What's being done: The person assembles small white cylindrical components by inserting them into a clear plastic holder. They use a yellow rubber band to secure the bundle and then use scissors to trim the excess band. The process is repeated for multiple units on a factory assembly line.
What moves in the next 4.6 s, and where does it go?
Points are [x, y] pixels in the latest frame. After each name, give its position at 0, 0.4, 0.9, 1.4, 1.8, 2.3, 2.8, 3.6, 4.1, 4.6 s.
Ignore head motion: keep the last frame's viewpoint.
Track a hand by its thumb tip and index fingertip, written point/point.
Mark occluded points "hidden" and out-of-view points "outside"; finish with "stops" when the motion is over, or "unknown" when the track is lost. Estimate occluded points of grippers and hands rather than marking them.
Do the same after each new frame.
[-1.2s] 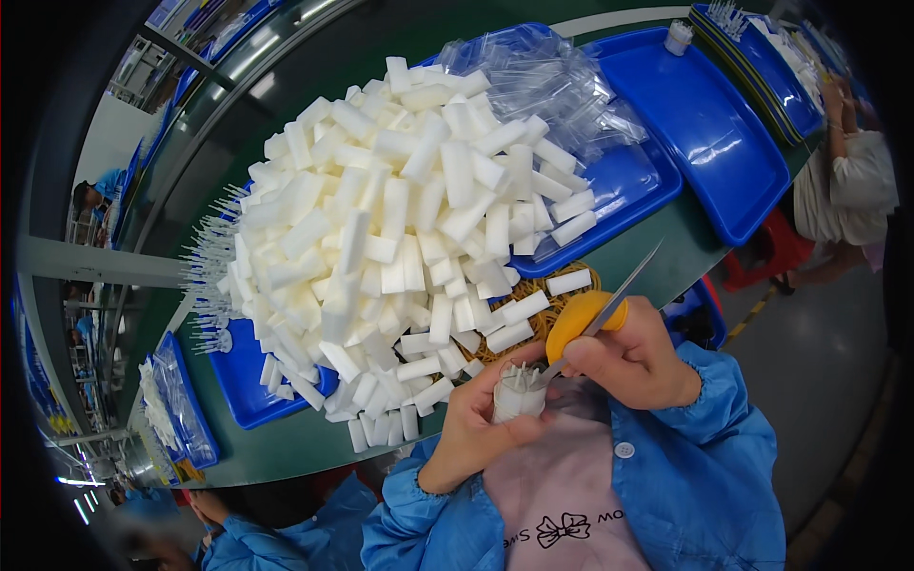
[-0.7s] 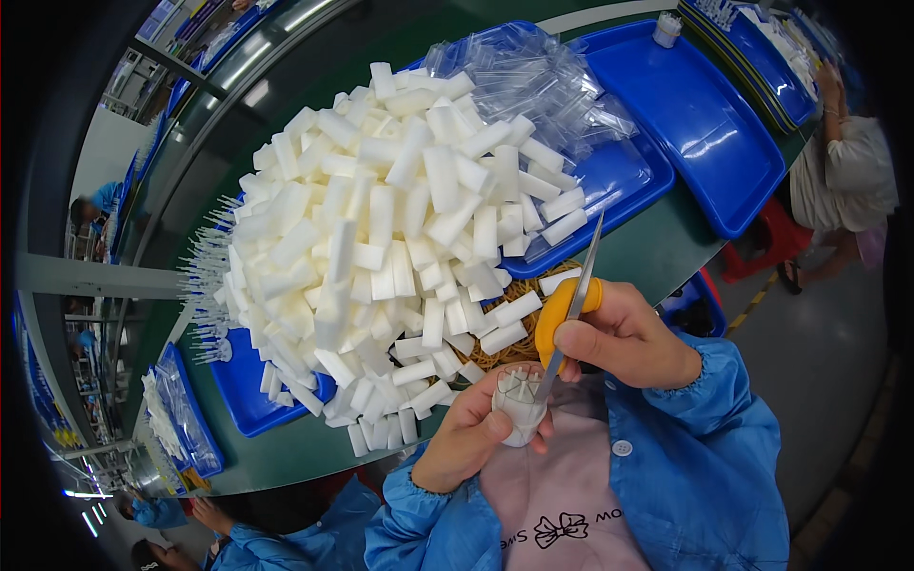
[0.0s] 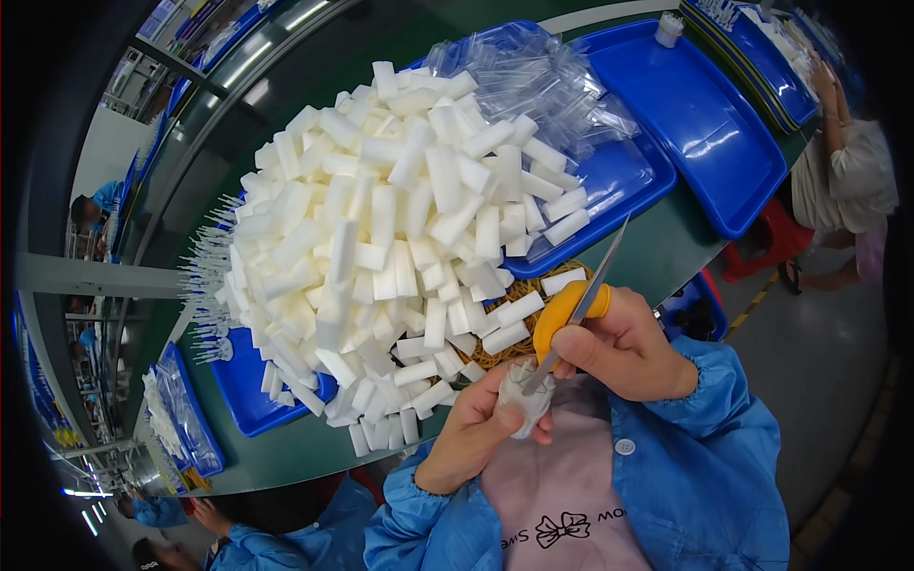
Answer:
banded bundle of white pieces in clear plastic holder: [524, 398] [529, 405] [520, 410] [517, 415] [522, 413] [523, 415] [527, 408] [546, 411] [540, 414] [532, 405]
metal tweezers: [577, 311] [606, 295] [571, 318] [595, 309] [575, 318] [664, 296] [658, 270] [652, 242] stops
left hand: [516, 403]/[544, 365] [504, 393]/[546, 358] [496, 396]/[544, 370] [484, 374]/[551, 378] [486, 391]/[550, 375] [482, 369]/[564, 375] [483, 365]/[562, 360] [543, 405]/[551, 358] [527, 427]/[552, 374] [517, 423]/[545, 365]
right hand: [562, 339]/[541, 342] [587, 319]/[566, 314] [557, 352]/[542, 354] [577, 341]/[558, 341] [563, 347]/[547, 349] [645, 312]/[624, 304] [663, 255]/[656, 240] [559, 457]/[538, 369] [550, 458]/[524, 370] [543, 447]/[519, 361]

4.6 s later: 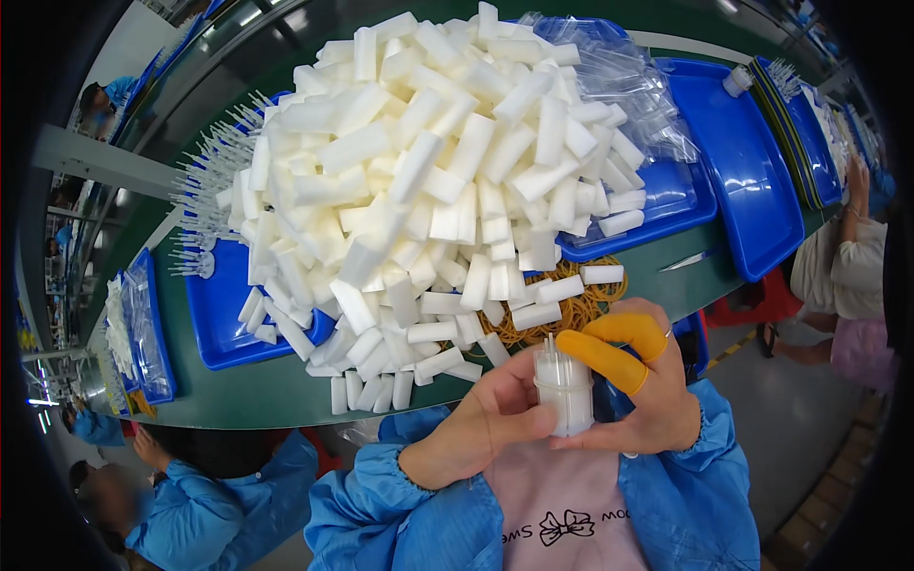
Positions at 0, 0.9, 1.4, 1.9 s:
left hand: [551, 406]/[574, 353] [544, 382]/[577, 354] [551, 384]/[584, 352] [528, 372]/[586, 348]

